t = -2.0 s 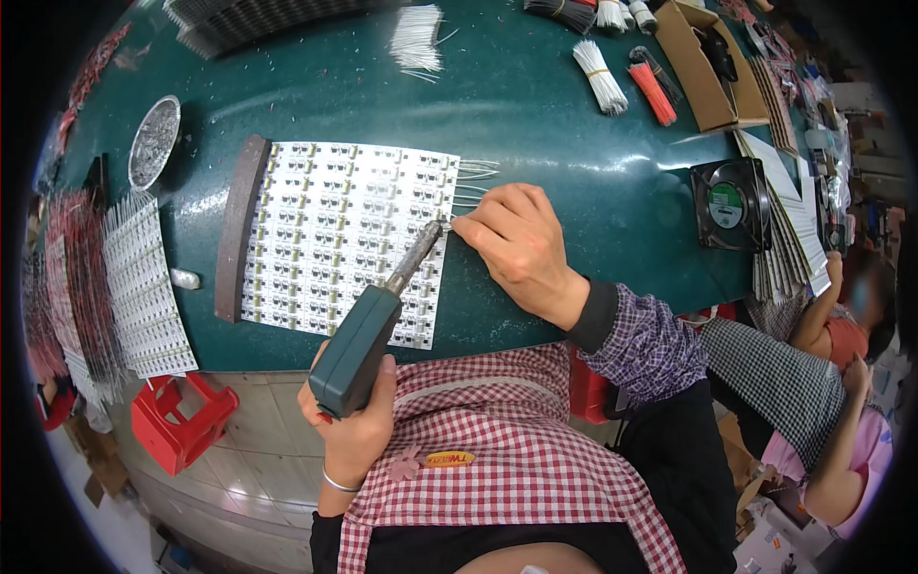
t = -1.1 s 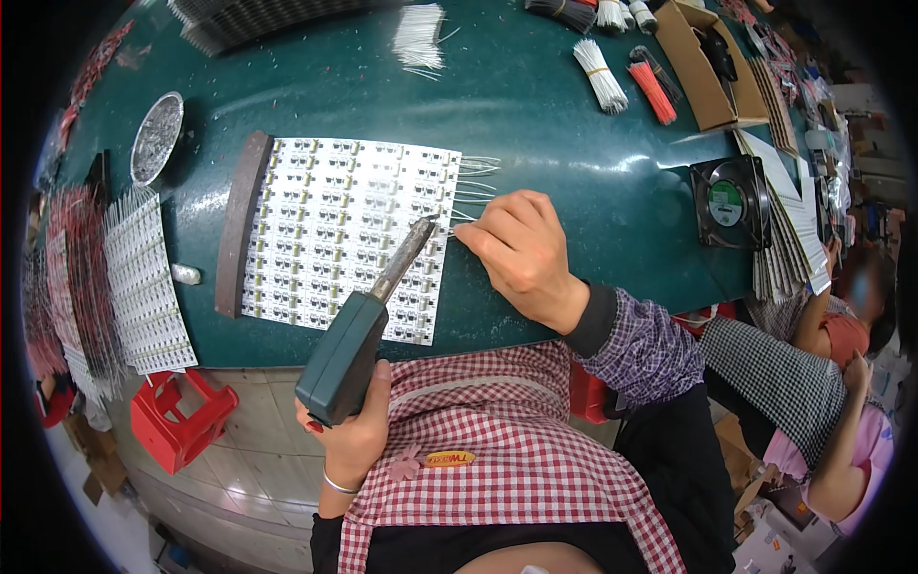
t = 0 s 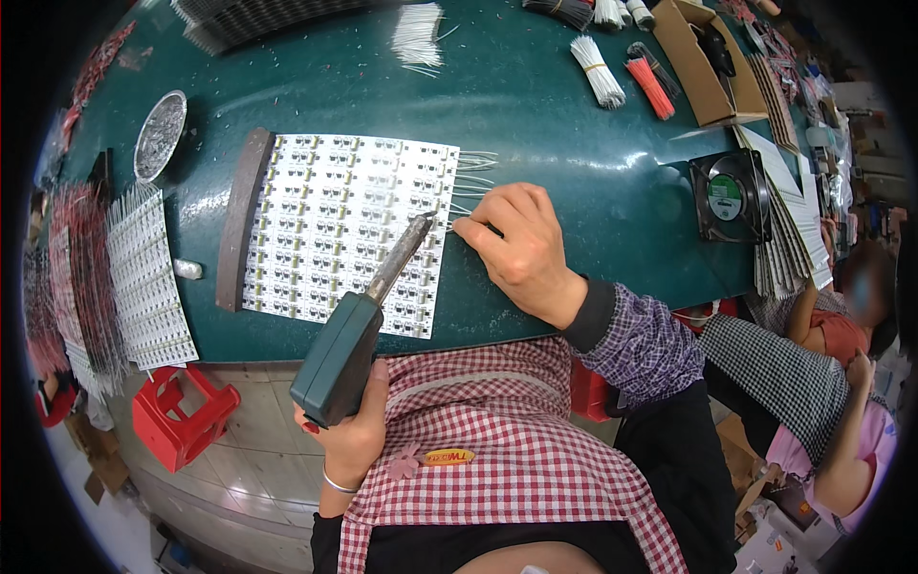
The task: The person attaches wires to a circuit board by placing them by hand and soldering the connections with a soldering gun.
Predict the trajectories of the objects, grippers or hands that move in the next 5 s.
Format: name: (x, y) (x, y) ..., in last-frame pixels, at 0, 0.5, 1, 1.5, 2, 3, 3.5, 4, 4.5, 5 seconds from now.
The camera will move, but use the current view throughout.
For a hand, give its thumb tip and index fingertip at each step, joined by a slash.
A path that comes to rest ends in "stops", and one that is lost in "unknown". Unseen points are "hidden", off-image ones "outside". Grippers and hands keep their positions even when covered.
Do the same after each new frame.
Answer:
dark green soldering gun: (350, 331) (361, 334) (366, 331) (356, 340) (363, 342) (353, 346) (355, 349) (367, 345) (355, 350) (351, 351)
small bunch of white wires: (449, 227) (449, 232) (448, 229) (448, 240) (446, 237) (447, 234) (452, 249) (446, 246) (446, 245) (468, 223)
left hand: (379, 361)/(357, 349) (381, 366)/(361, 354) (388, 365)/(372, 355) (380, 369)/(362, 360) (385, 373)/(366, 360) (381, 382)/(352, 359) (382, 378)/(361, 367) (387, 379)/(372, 366) (383, 382)/(358, 364) (379, 379)/(358, 364)
right hand: (474, 236)/(463, 225) (473, 240)/(463, 232) (473, 240)/(462, 229) (474, 247)/(463, 236) (470, 247)/(461, 237) (468, 244)/(462, 237) (466, 253)/(468, 249) (458, 249)/(461, 246) (458, 250)/(461, 244) (489, 248)/(475, 229)

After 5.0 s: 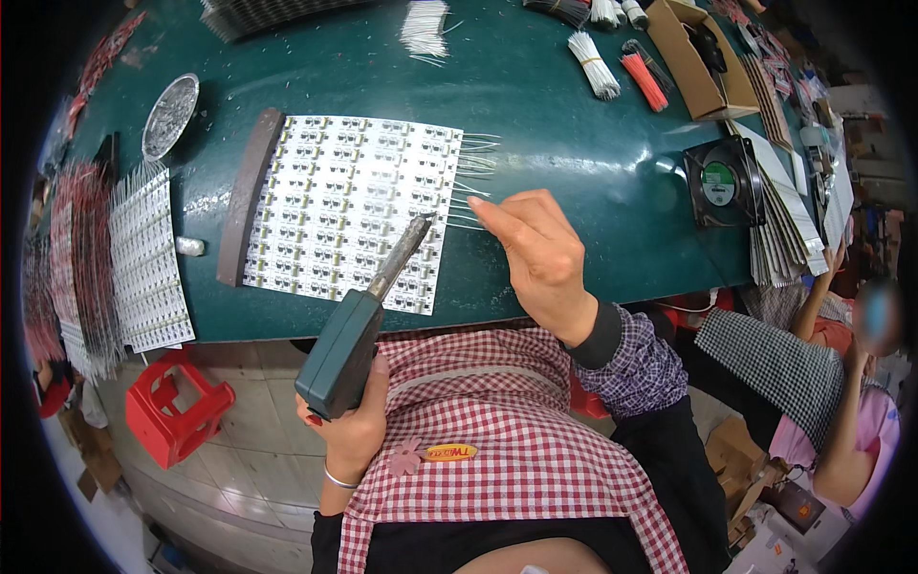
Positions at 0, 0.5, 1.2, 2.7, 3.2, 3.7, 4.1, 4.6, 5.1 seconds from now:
dark green soldering gun: (351, 329) (350, 331) (363, 333) (369, 325) (296, 304) (353, 190) (352, 144) hidden hidden
small bunch of white wires: (470, 199) (450, 233) (444, 236) (449, 225) hidden hidden hidden hidden hidden
left hand: (379, 357)/(358, 342) (378, 361)/(357, 347) (378, 362)/(359, 352) (392, 357)/(377, 351) (342, 355)/(334, 333) (357, 302)/(349, 278) (312, 287)/(320, 259) (429, 278)/(447, 235) (452, 235)/(467, 198)
right hand: (491, 226)/(478, 204) (465, 233)/(466, 225) (454, 240)/(462, 235) (462, 229)/(467, 225) (460, 223)/(464, 218) (517, 233)/(526, 236) (481, 239)/(495, 235) (481, 271)/(468, 256) (821, 462)/(821, 460)

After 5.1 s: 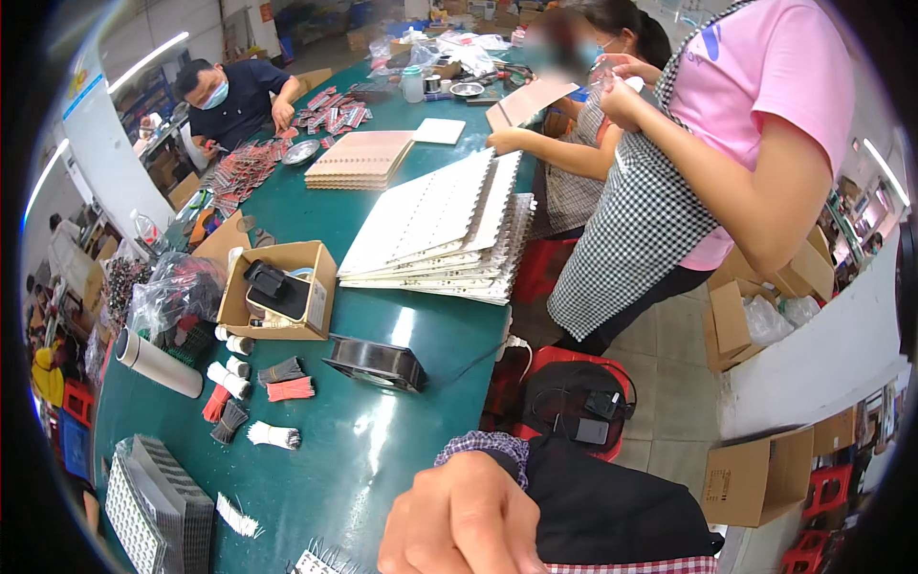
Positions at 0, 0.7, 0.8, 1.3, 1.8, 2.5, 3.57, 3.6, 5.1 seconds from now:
small bunch of white wires: hidden hidden hidden hidden hidden hidden (255, 510) (254, 510) outside
left hand: (371, 573)/(349, 559) (375, 566)/(358, 557) outside outside outside outside outside outside outside
right hand: outside outside outside outside (270, 515)/(253, 509) (258, 509)/(253, 511) (258, 505)/(256, 506) (257, 504)/(255, 505) (386, 572)/outside

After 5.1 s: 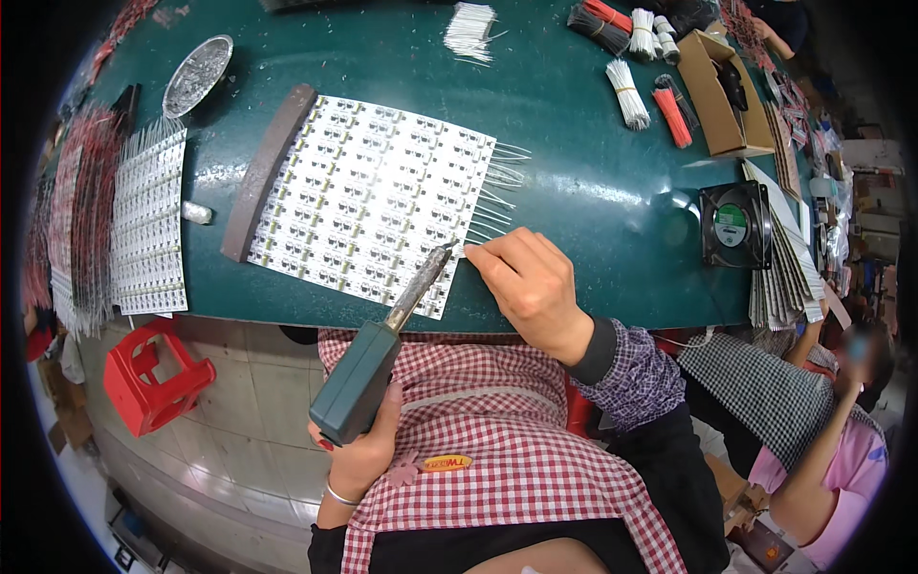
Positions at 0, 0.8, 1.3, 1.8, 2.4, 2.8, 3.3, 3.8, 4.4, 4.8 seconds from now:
dark green soldering gun: (369, 357) (385, 355) (373, 363) (378, 364) (363, 370) (367, 372) (377, 369) (360, 379) (370, 379) (375, 377)
small bunch of white wires: (462, 254) (462, 252) (464, 256) (460, 261) (459, 260) (454, 272) (454, 268) (454, 267) (451, 276) (451, 276)
left hand: (390, 387)/(371, 366) (397, 384)/(389, 371) (393, 389)/(381, 376) (398, 392)/(384, 379) (391, 399)/(372, 379) (392, 399)/(372, 380) (400, 395)/(381, 382) (390, 407)/(367, 383) (395, 405)/(373, 388) (396, 401)/(378, 392)
right hand: (484, 264)/(475, 251) (488, 271)/(474, 252) (490, 272)/(477, 249) (486, 280)/(473, 261) (486, 281)/(472, 260) (482, 287)/(470, 267) (483, 288)/(467, 266) (484, 287)/(467, 265) (479, 293)/(463, 276) (480, 293)/(465, 275)

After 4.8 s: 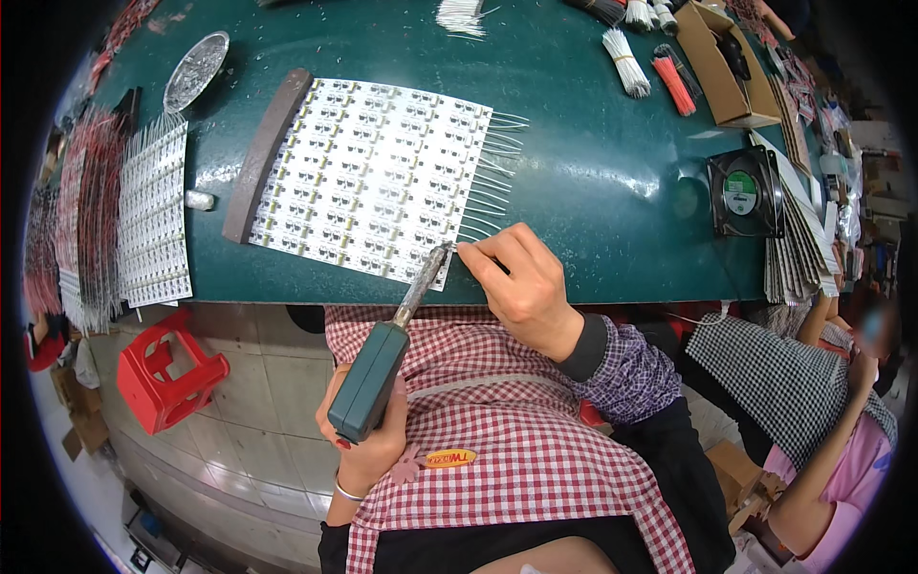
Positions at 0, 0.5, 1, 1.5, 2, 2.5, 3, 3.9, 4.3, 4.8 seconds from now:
dark green soldering gun: (379, 356) (360, 367) (371, 367) (377, 362) (363, 372) (362, 375) (374, 371) (362, 378) (372, 372) (373, 372)
small bunch of white wires: (453, 248) (453, 251) (454, 254) (454, 252) (463, 257) (461, 268) (453, 259) stops
left hand: (401, 380)/(382, 370) (387, 392)/(363, 368) (396, 393)/(375, 372) (396, 390)/(381, 377) (389, 396)/(373, 380) (387, 398)/(372, 384) (401, 395)/(378, 379) (389, 403)/(369, 385) (401, 398)/(377, 378) (396, 395)/(381, 384)
right hand: (484, 265)/(467, 246) (481, 267)/(466, 248) (480, 270)/(466, 255) (480, 266)/(466, 254) (493, 276)/(476, 257) (484, 284)/(471, 267) (477, 274)/(464, 263) (484, 274)/(472, 262) (488, 283)/(474, 262) (485, 284)/(471, 260)

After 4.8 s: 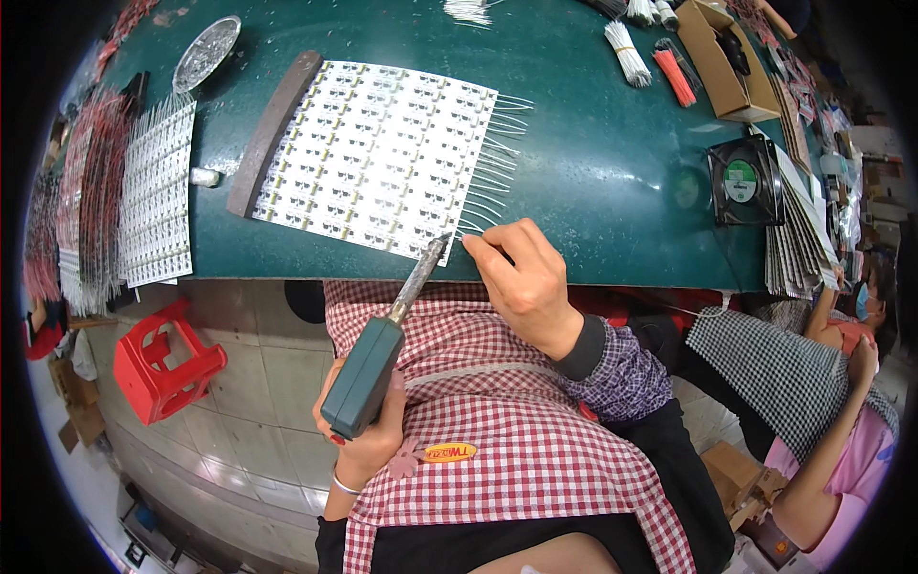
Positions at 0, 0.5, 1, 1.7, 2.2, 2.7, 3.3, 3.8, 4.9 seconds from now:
dark green soldering gun: (373, 352) (355, 357) (371, 358) (356, 367) (367, 365) (373, 361) (355, 361) (358, 358) (365, 359)
small bunch of white wires: (459, 238) (491, 252) (454, 249) (453, 246) (451, 256) (450, 254) (483, 240) (491, 247) (455, 257)
left hand: (396, 377)/(380, 364) (388, 382)/(370, 366) (397, 385)/(373, 365) (384, 393)/(365, 377) (392, 391)/(367, 370) (389, 388)/(379, 380) (387, 392)/(360, 370) (384, 385)/(366, 374) (390, 386)/(371, 379)
right hand: (488, 264)/(475, 239) (520, 270)/(503, 246) (480, 261)/(469, 246) (478, 259)/(465, 243) (471, 264)/(464, 257) (469, 262)/(464, 258) (495, 245)/(497, 240) (501, 250)/(505, 243) (471, 263)/(476, 261)

